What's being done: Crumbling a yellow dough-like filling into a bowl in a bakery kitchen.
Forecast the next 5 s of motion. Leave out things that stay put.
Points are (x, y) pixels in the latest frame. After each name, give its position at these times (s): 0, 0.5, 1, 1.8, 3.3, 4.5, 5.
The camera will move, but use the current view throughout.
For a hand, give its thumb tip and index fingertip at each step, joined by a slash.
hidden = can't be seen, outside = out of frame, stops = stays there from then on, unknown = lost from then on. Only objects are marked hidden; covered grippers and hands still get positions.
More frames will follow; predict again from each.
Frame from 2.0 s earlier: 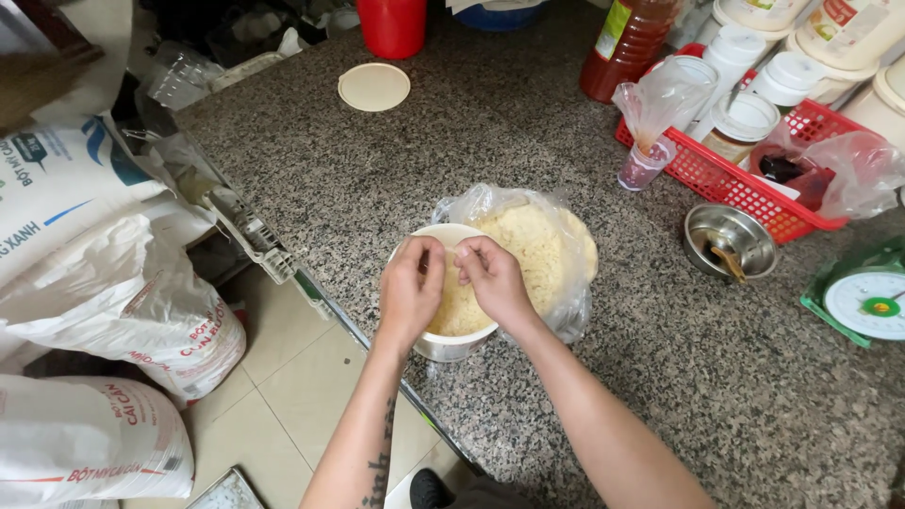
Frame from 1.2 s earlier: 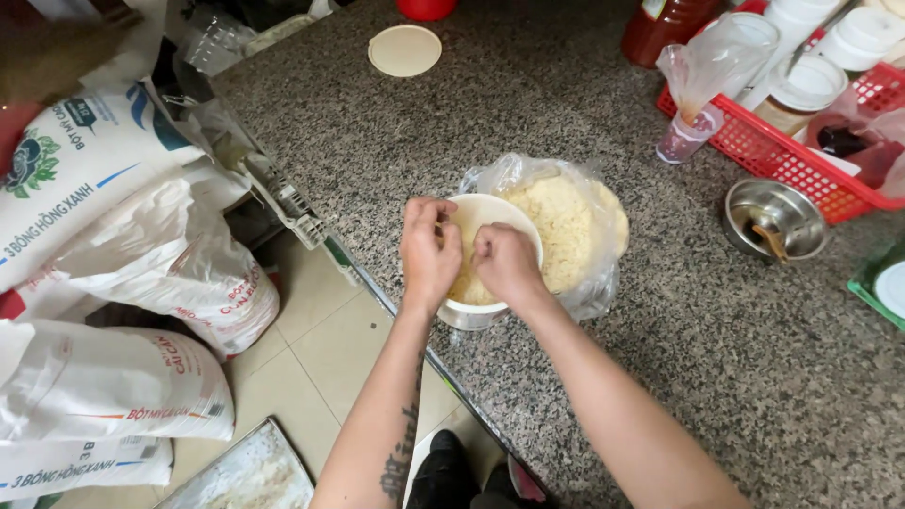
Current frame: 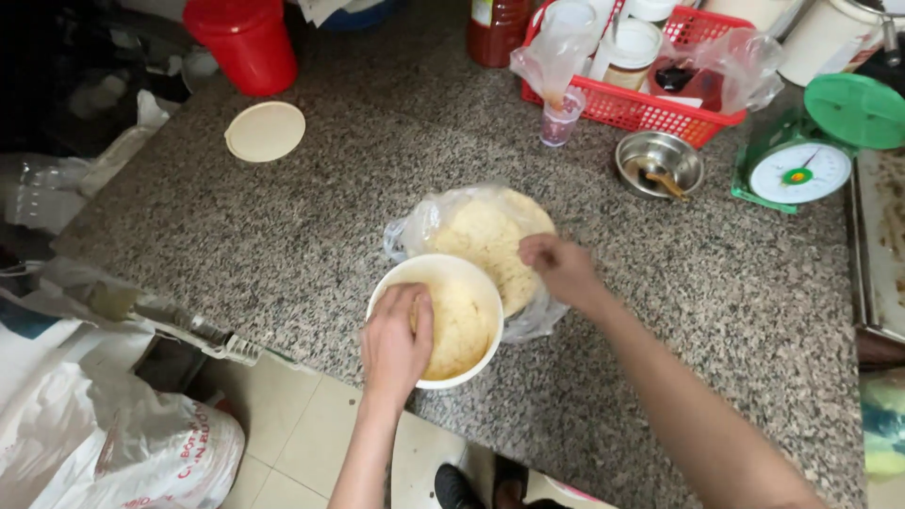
small lump of yellow filling: hidden hidden (544, 242) (563, 242) (451, 279) (461, 274) (463, 274)
left hand: (424, 300)/(426, 290) (425, 289)/(419, 278) (430, 288)/(419, 277) (443, 291)/(436, 287) (400, 267)/(413, 268) (406, 274)/(409, 274) (399, 268)/(409, 270)
right hand: (529, 256)/(522, 247) (531, 276)/(524, 271) (555, 233)/(544, 229) (572, 242)/(567, 239) (453, 266)/(443, 258) (444, 268)/(437, 270) (447, 268)/(440, 268)

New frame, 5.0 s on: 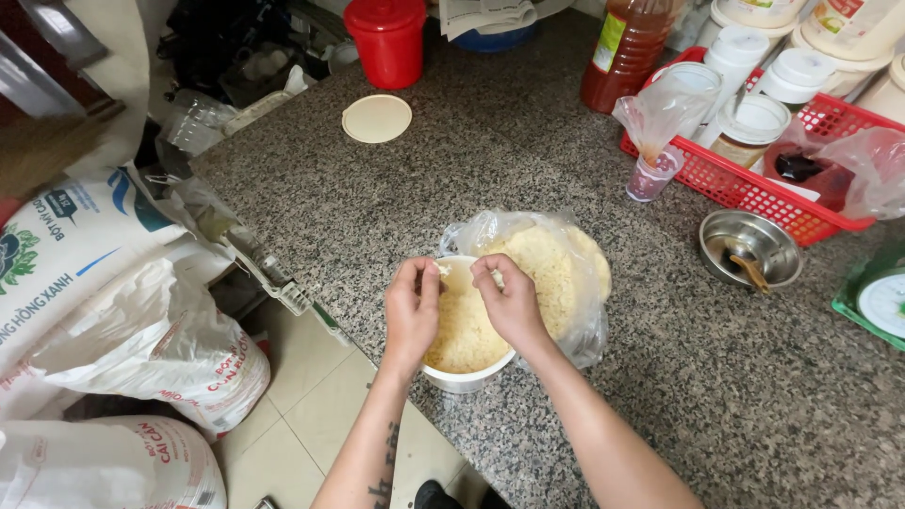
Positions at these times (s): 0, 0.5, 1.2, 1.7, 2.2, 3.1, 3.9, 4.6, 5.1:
small lump of yellow filling: (496, 279) (465, 281) (483, 281) (480, 286) (502, 272) (503, 272) (489, 278) stops
left hand: (434, 269)/(444, 271) (455, 280)/(458, 286) (453, 278)/(457, 282) (455, 279)/(458, 285) (413, 262)/(429, 267) (429, 265)/(441, 270) (446, 272)/(453, 279) (452, 277)/(456, 283) (444, 276)/(446, 277)
right hand: (480, 272)/(473, 270) (469, 281)/(465, 280) (470, 272)/(466, 274) (463, 282)/(460, 282) (494, 264)/(483, 265) (489, 265)/(481, 264) (475, 268)/(467, 269) (461, 280)/(459, 277) (463, 276)/(462, 271)

